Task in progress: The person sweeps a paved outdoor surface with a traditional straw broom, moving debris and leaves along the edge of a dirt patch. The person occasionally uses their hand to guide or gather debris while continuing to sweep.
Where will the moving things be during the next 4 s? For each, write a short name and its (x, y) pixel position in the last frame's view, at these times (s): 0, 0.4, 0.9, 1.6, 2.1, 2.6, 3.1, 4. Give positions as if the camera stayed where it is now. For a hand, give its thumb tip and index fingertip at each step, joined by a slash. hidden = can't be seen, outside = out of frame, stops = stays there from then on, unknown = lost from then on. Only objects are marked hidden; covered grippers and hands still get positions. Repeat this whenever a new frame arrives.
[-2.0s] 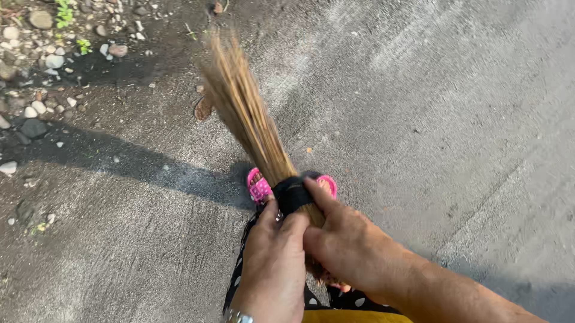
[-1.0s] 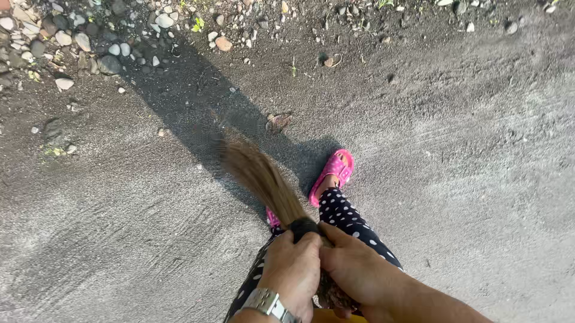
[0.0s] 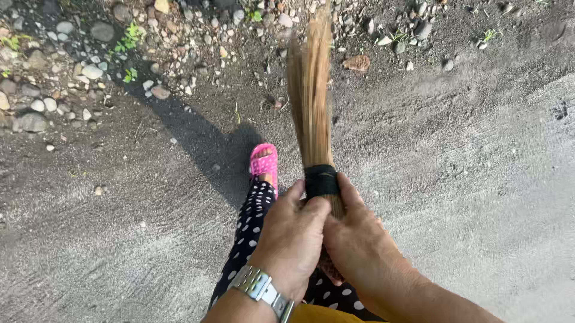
straw broom with black band: (316, 148) (257, 105) (283, 27) outside outside outside (557, 26) outside
dry brown leaf: (357, 63) (357, 63) (357, 63) (357, 63) (357, 63) (357, 63) (413, 65) outside
left hand: (322, 202)/(323, 197) (288, 122)/(294, 126) (314, 44)/(309, 54) outside outside (537, 1)/(521, 22) outside/(564, 51) outside
right hand: (310, 216)/(321, 183) (278, 134)/(280, 128) (310, 65)/(310, 56) outside outside outside/(526, 5) outside/(563, 56) outside

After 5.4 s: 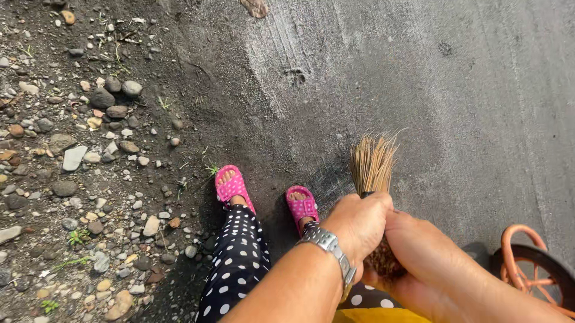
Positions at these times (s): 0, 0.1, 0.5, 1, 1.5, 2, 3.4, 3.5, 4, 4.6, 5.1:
straw broom with black band: (375, 188) (325, 172) (248, 89) (364, 101) (390, 51) outside outside outside outside outside outside
left hand: (387, 201)/(380, 208) (335, 172)/(326, 182) (281, 121)/(242, 117) (369, 107)/(374, 130) (391, 61)/(393, 87) outside outside outside outside outside outside
right hand: (364, 207)/(346, 212) (316, 183)/(306, 191) (250, 125)/(252, 106) (347, 114)/(345, 124) (378, 107)/(382, 116) outside/(329, 17) outside outside outside outside outside

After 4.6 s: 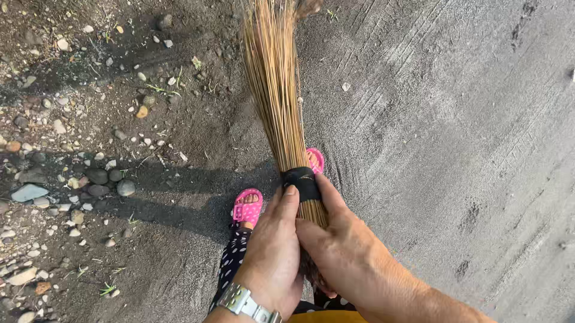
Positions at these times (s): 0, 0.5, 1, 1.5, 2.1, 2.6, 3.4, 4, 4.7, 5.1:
straw broom with black band: (290, 148) (364, 110) (203, 114) outside outside outside outside outside outside outside
left hand: (286, 191)/(302, 184) (363, 130)/(381, 135) (224, 127)/(249, 125) outside outside outside outside outside outside outside
right hand: (298, 233)/(314, 197) (373, 152)/(371, 136) (231, 129)/(234, 132) outside outside outside outside outside outside outside

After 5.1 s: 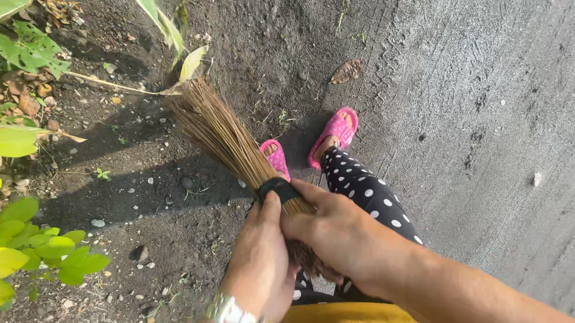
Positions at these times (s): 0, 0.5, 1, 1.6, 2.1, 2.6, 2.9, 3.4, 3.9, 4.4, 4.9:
straw broom with black band: (257, 172) (341, 62) outside outside outside outside outside outside outside outside outside
left hand: (269, 191)/(287, 186) (359, 90)/(355, 93) (530, 9)/(519, 22) outside outside outside outside outside outside outside outside
right hand: (294, 214)/(288, 192) (405, 133)/(365, 129) (540, 56)/(521, 38) outside outside outside outside outside outside outside outside

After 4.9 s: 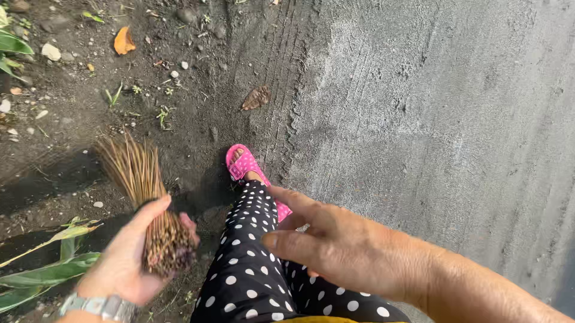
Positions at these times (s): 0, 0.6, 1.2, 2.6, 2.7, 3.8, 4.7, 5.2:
straw broom with black band: (148, 197) (206, 135) outside outside outside outside outside outside
orange leaf: (123, 40) (123, 40) (123, 40) outside hidden hidden hidden hidden
left hand: (172, 194)/(177, 205) (238, 180)/(244, 191) outside outside outside outside outside outside
right hand: (274, 237)/(280, 190) (319, 116)/(311, 119) outside outside outside outside outside outside

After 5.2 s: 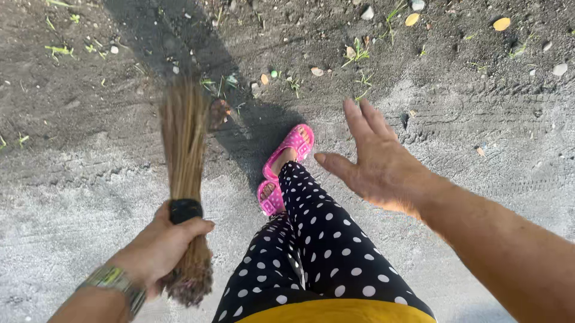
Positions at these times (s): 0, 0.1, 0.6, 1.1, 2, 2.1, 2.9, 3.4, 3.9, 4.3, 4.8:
straw broom with black band: (185, 184) (223, 185) (229, 228) (334, 212) (376, 100) (364, 59) outside outside outside outside outside
dry brown leaf: (218, 112) (218, 112) (218, 112) (379, 15) outside outside outside outside outside outside hidden
left hand: (214, 224)/(192, 209) (253, 228)/(232, 207) (260, 279)/(224, 256) (357, 284)/(302, 244) (403, 152)/(349, 129) (399, 84)/(364, 95) outside outside outside (560, 7)/(514, 10) outside
right hand: (318, 157)/(351, 98) (317, 152)/(352, 84) (345, 192)/(376, 128) (421, 155)/(432, 85) (513, 106)/(519, 66) (508, 88)/(516, 58) outside outside outside outside outside

